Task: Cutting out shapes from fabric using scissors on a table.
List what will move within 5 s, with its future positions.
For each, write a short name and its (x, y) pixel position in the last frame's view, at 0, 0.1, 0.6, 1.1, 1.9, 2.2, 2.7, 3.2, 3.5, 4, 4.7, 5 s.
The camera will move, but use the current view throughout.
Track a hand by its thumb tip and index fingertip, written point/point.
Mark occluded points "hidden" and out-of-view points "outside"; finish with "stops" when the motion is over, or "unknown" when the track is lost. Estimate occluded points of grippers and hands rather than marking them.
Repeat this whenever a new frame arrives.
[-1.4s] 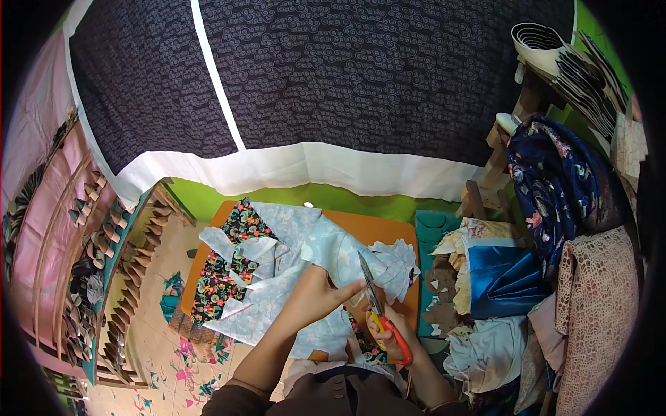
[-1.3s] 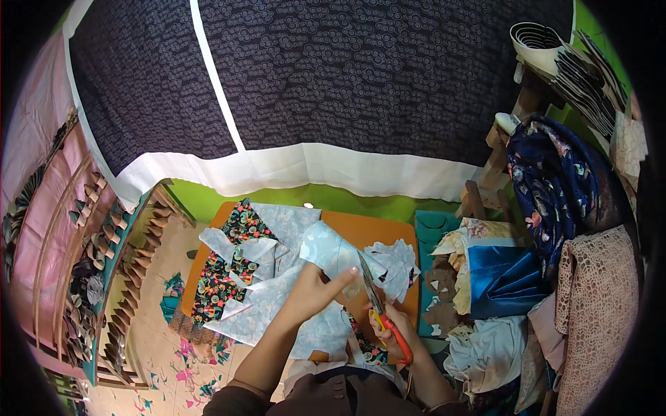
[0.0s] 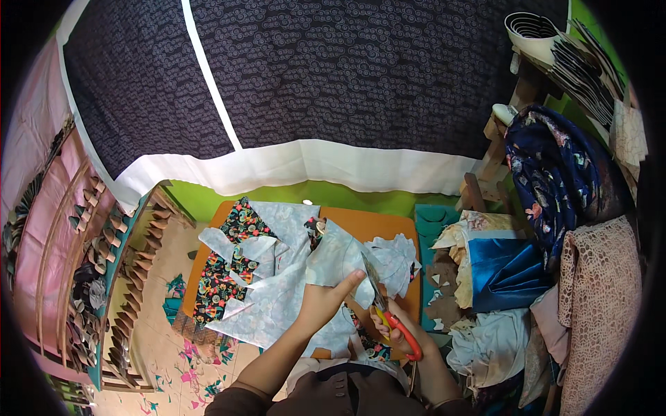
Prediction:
left hand: (360, 272)/(349, 255) (362, 274)/(350, 254) (363, 274)/(351, 257) (328, 257)/(334, 252) (335, 257)/(340, 265) (351, 271)/(350, 271) (355, 276)/(349, 265) (357, 276)/(346, 261) (362, 279)/(349, 262) (364, 281)/(351, 267) (335, 272)/(335, 260) (332, 271)/(336, 257)
right hand: (385, 324)/(371, 310) (385, 326)/(372, 310) (394, 331)/(371, 313) (390, 327)/(371, 308) (384, 308)/(372, 309) (373, 331)/(365, 307) (381, 335)/(368, 307) (387, 336)/(368, 313) (385, 334)/(366, 313) (378, 332)/(365, 310) (378, 327)/(375, 310) (370, 335)/(371, 315)

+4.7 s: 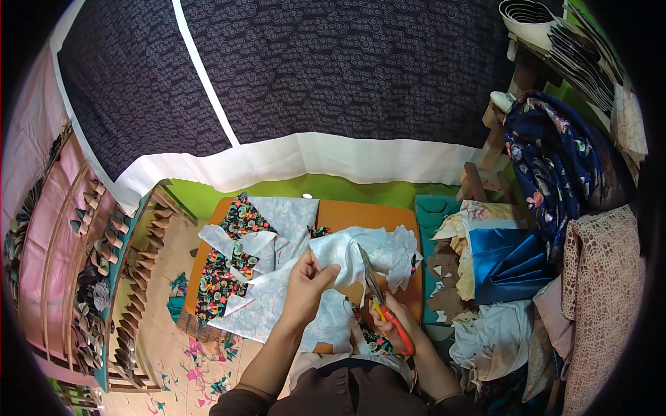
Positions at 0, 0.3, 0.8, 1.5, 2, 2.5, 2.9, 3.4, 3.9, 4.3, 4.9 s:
small light blue fabric piece: (346, 253) (343, 257) (324, 253) (330, 259) (332, 262) (337, 257) (335, 255) (332, 263) (336, 263) stops
left hand: (333, 265)/(333, 253) (330, 264)/(334, 250) (329, 258)/(327, 249) (349, 272)/(347, 275) (350, 275)/(347, 276) (355, 275)/(354, 278) (331, 261)/(332, 257) (336, 265)/(336, 256) (351, 272)/(339, 260) (349, 272)/(337, 260) (354, 277)/(343, 261)
right hand: (378, 320)/(375, 303) (370, 328)/(371, 308) (371, 328)/(373, 312) (374, 327)/(364, 306) (373, 323)/(365, 307) (375, 326)/(364, 316) (370, 326)/(366, 310) (369, 330)/(366, 309) (368, 324)/(364, 309) (370, 329)/(368, 315) (378, 328)/(363, 314)

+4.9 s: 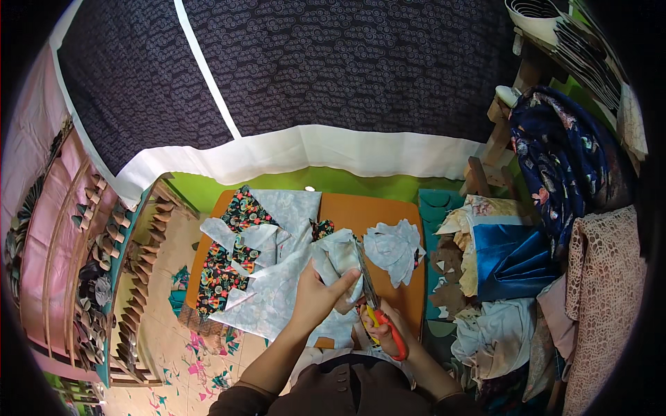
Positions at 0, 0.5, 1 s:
left hand: (356, 272)/(345, 255) (347, 261)/(345, 262) (351, 264)/(348, 265)

